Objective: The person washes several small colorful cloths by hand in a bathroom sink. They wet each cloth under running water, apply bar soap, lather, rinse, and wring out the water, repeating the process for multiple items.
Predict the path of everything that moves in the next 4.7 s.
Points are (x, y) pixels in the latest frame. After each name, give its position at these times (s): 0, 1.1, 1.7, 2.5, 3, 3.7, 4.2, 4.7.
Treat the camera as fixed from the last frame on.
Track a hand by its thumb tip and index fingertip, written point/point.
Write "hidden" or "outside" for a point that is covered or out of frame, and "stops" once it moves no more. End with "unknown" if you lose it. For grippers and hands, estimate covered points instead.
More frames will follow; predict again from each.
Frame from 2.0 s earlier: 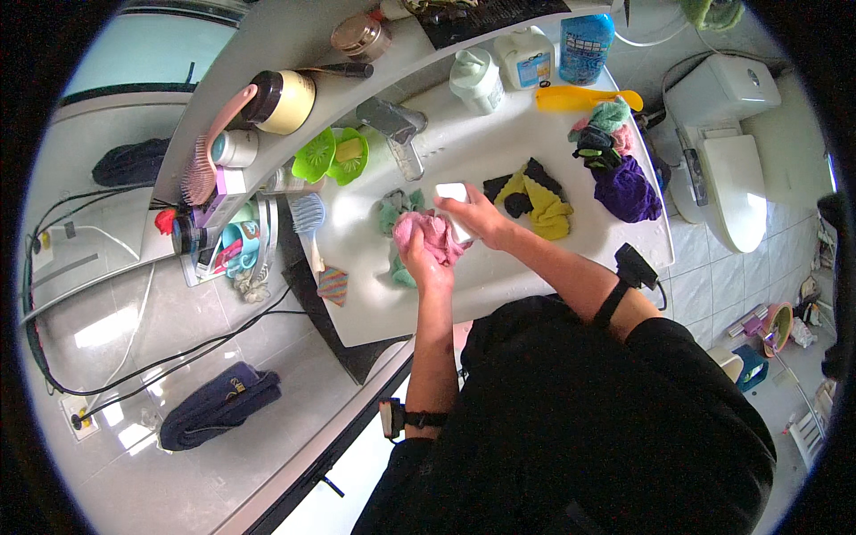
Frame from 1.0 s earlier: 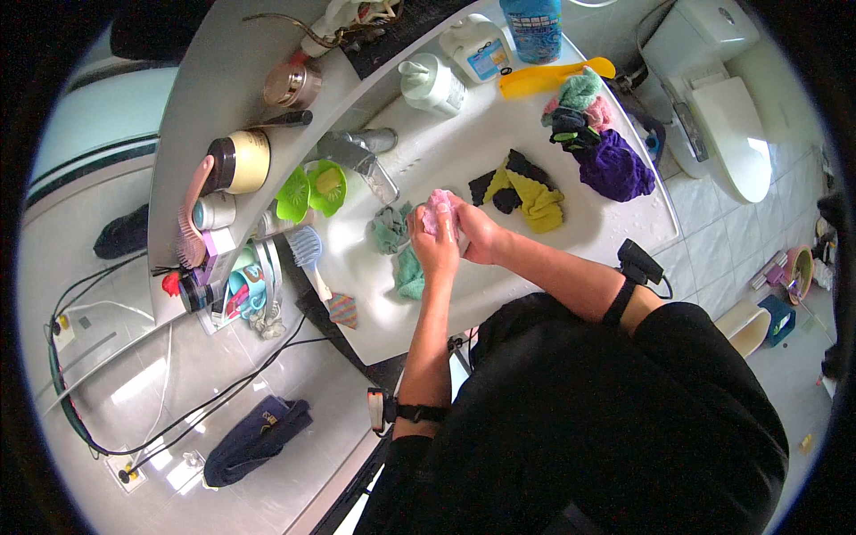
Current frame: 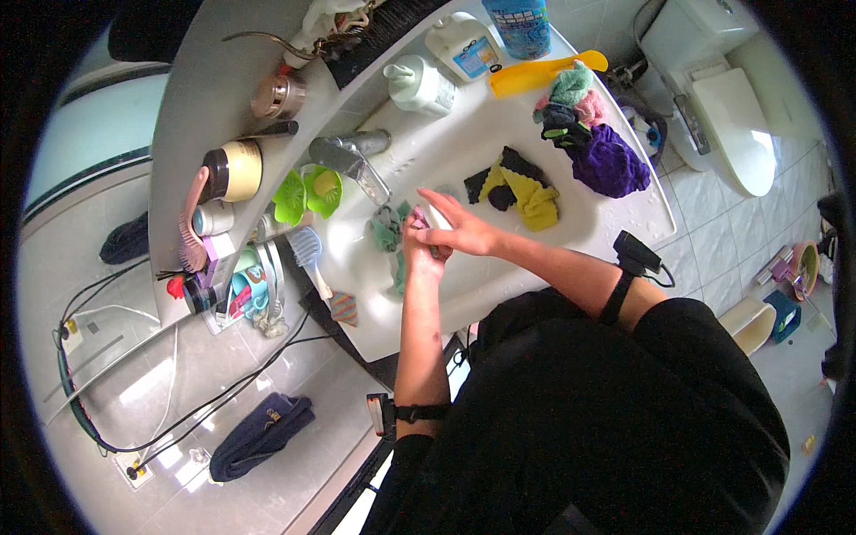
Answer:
pink and green cloth: (420, 222) (435, 243) (433, 242) (434, 237) (450, 258) (451, 243) (441, 239) (421, 236)
left hand: (416, 208)/(426, 209) (419, 216)/(433, 226) (426, 215)/(437, 229) (434, 219)/(441, 231) (416, 233)/(440, 224) (441, 236)/(427, 227) (441, 228)/(430, 221) (438, 228)/(430, 220)
right hand: (422, 234)/(426, 190) (425, 218)/(428, 213) (426, 213)/(439, 212) (428, 222)/(441, 222) (441, 191)/(427, 213) (437, 200)/(422, 223) (437, 214)/(421, 224) (421, 223)/(413, 226)

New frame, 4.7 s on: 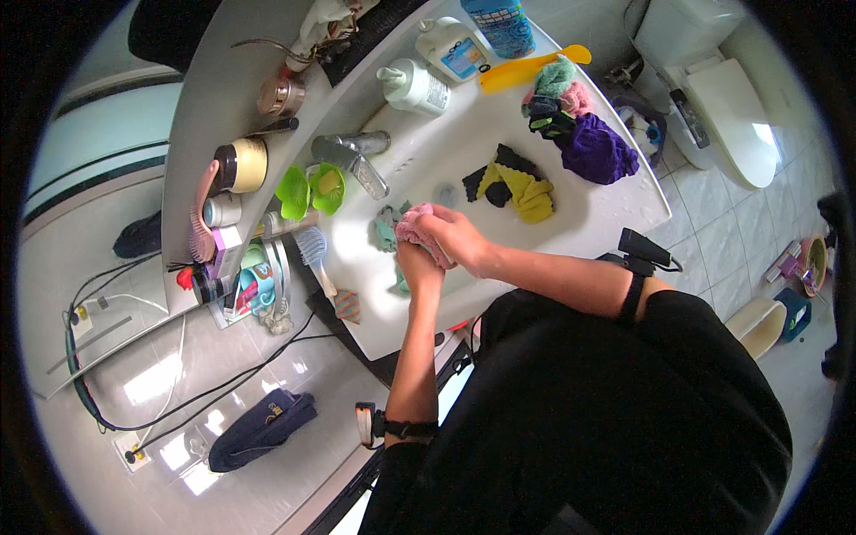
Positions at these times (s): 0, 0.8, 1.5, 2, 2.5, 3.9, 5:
pink and green cloth: (419, 230) (432, 233) (432, 216) (419, 235) (410, 223) (410, 207) (408, 215)
white soap bar: hidden hidden hidden (448, 219) (437, 231) (442, 238) (452, 222)
left hand: (435, 222)/(428, 216) (436, 214)/(428, 207) (412, 212)/(410, 191) (397, 228)/(392, 201) (409, 212)/(394, 207) (421, 195)/(409, 198) (397, 218)/(388, 229)
right hand: (417, 216)/(411, 221) (421, 205)/(416, 214) (443, 173)/(423, 194) (441, 179)/(417, 198) (430, 204)/(413, 217) (435, 196)/(416, 210) (445, 175)/(421, 193)

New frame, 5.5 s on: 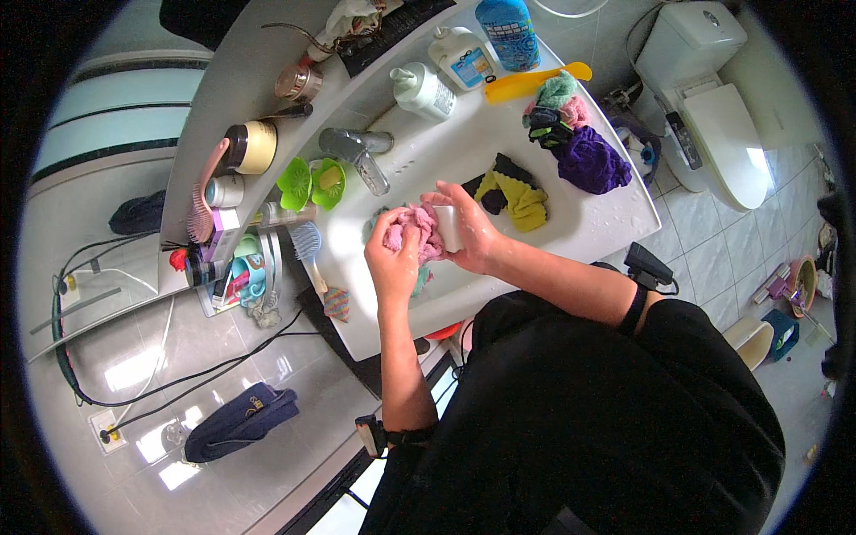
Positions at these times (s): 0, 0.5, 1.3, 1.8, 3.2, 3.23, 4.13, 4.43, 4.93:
pink and green cloth: (413, 231) (412, 243) (407, 237) (420, 227) (401, 227) (398, 226) (384, 261) (424, 233) (437, 231)
white soap bar: (448, 227) (443, 233) (432, 243) (436, 242) (423, 242) (424, 241) (298, 183) stops
left hand: (410, 227)/(406, 211) (406, 235)/(374, 189) (404, 234)/(395, 230) (412, 222)/(405, 188) (381, 216)/(389, 203) (370, 218)/(379, 206) (342, 257)/(362, 240) (412, 232)/(408, 217) (418, 221)/(411, 204)
right hand: (443, 182)/(427, 200) (424, 192)/(398, 213) (414, 192)/(387, 213) (430, 189)/(414, 214) (433, 188)/(405, 216) (434, 187)/(403, 216) (393, 210)/(400, 221) (420, 209)/(411, 225) (428, 204)/(427, 219)

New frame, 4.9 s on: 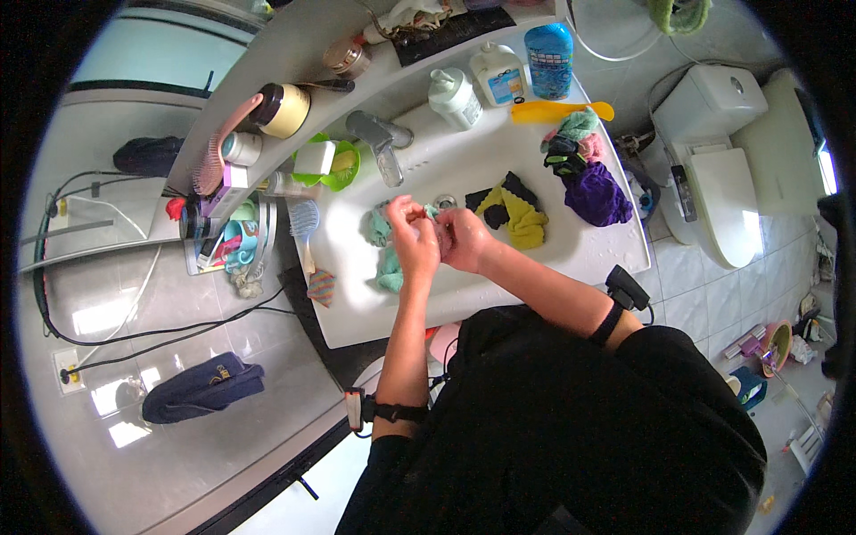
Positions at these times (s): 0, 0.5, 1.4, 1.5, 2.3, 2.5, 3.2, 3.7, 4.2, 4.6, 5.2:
pink and green cloth: (439, 233) (455, 228) (453, 220) (456, 229) (447, 223) (447, 236) (449, 220) (446, 207) (443, 206) (452, 212) (456, 215)
left hand: (423, 219)/(420, 202) (440, 209)/(448, 188) (452, 205)/(456, 186) (445, 205)/(451, 192) (439, 227)/(433, 201) (436, 214)/(431, 193) (442, 218)/(437, 214) (434, 207)/(437, 193) (435, 200)/(430, 188) (450, 207)/(443, 203) (445, 204)/(444, 200)
right hand: (435, 205)/(432, 219) (447, 204)/(438, 211) (456, 200)/(443, 208) (456, 197)/(448, 210) (448, 195)/(437, 205) (443, 205)/(435, 212) (445, 193)/(446, 200) (448, 197)/(444, 190) (444, 203)/(442, 193) (456, 191)/(448, 209) (462, 199)/(459, 217)

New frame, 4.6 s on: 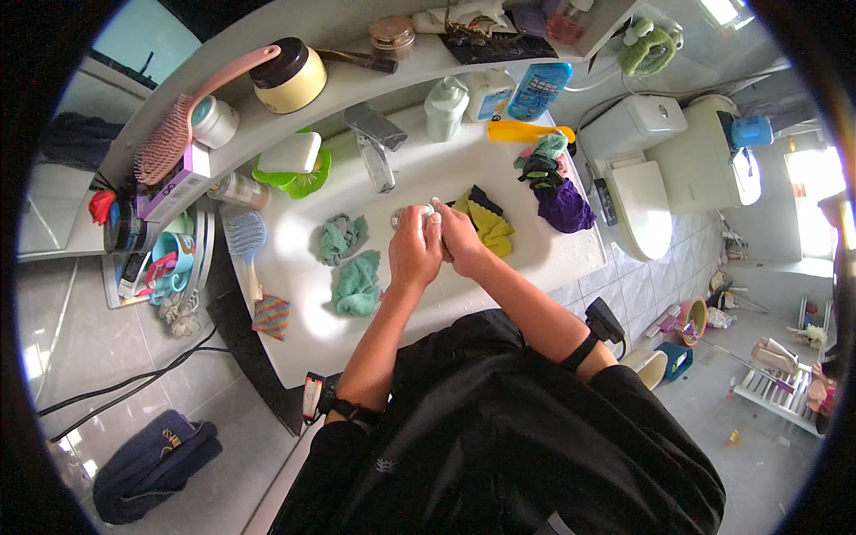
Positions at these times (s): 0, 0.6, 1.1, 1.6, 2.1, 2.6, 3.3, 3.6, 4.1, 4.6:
pink and green cloth: (435, 223) (432, 227) (430, 227) (432, 210) (419, 225) (427, 222) (462, 197) (445, 224) (445, 237) (389, 213)
left hand: (437, 217)/(427, 213) (428, 214)/(423, 211) (425, 208)/(422, 210) (417, 198)/(422, 197) (401, 231)/(402, 211) (385, 254)/(390, 245) (449, 207)/(445, 183) (441, 211)/(438, 199) (389, 232)/(390, 222) (308, 222)/(309, 212)
right hand: (436, 202)/(426, 220) (435, 211)/(429, 230) (434, 206)/(429, 228) (431, 198)/(431, 201) (449, 180)/(452, 183) (473, 137)/(477, 130) (459, 135)/(455, 126) (431, 199)/(427, 179) (480, 212)/(478, 206) (505, 144)/(500, 141)

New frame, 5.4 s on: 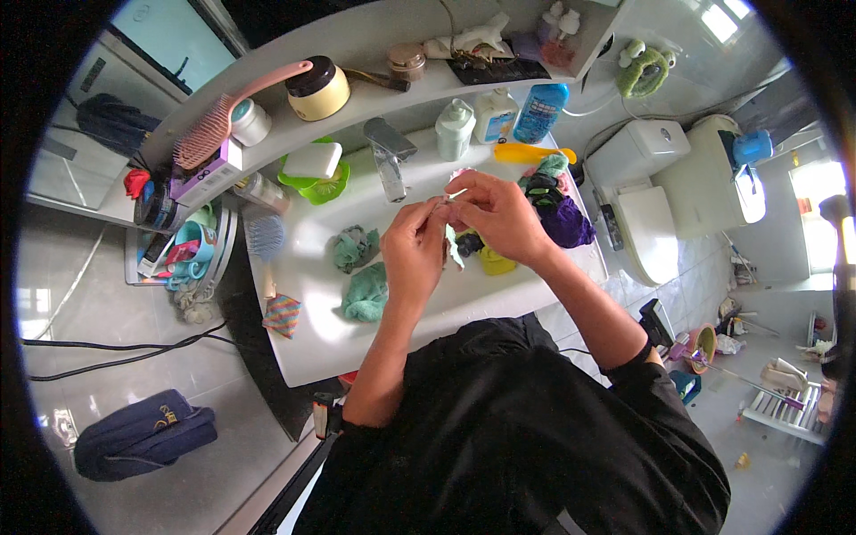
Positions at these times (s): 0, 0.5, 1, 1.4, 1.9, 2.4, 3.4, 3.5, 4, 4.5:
pink and green cloth: (451, 225) (455, 225) (451, 230) (424, 231) (447, 180) (455, 239) (462, 237) (461, 245) (490, 262) (468, 240)
left hand: (442, 212)/(441, 201) (458, 231)/(454, 206) (426, 202)/(431, 196) (376, 205)/(379, 196) (400, 174)/(413, 146) (449, 223)/(452, 217) (454, 254)/(446, 207) (458, 257)/(456, 206) (472, 253)/(478, 238) (443, 200)/(447, 209)
right hand: (457, 206)/(450, 198) (472, 215)/(457, 197) (476, 220)/(468, 168) (467, 212)/(467, 201) (495, 132)/(489, 136) (473, 213)/(457, 221) (490, 243)/(479, 219) (485, 251)/(471, 229) (520, 236)/(488, 215) (508, 210)/(488, 228)

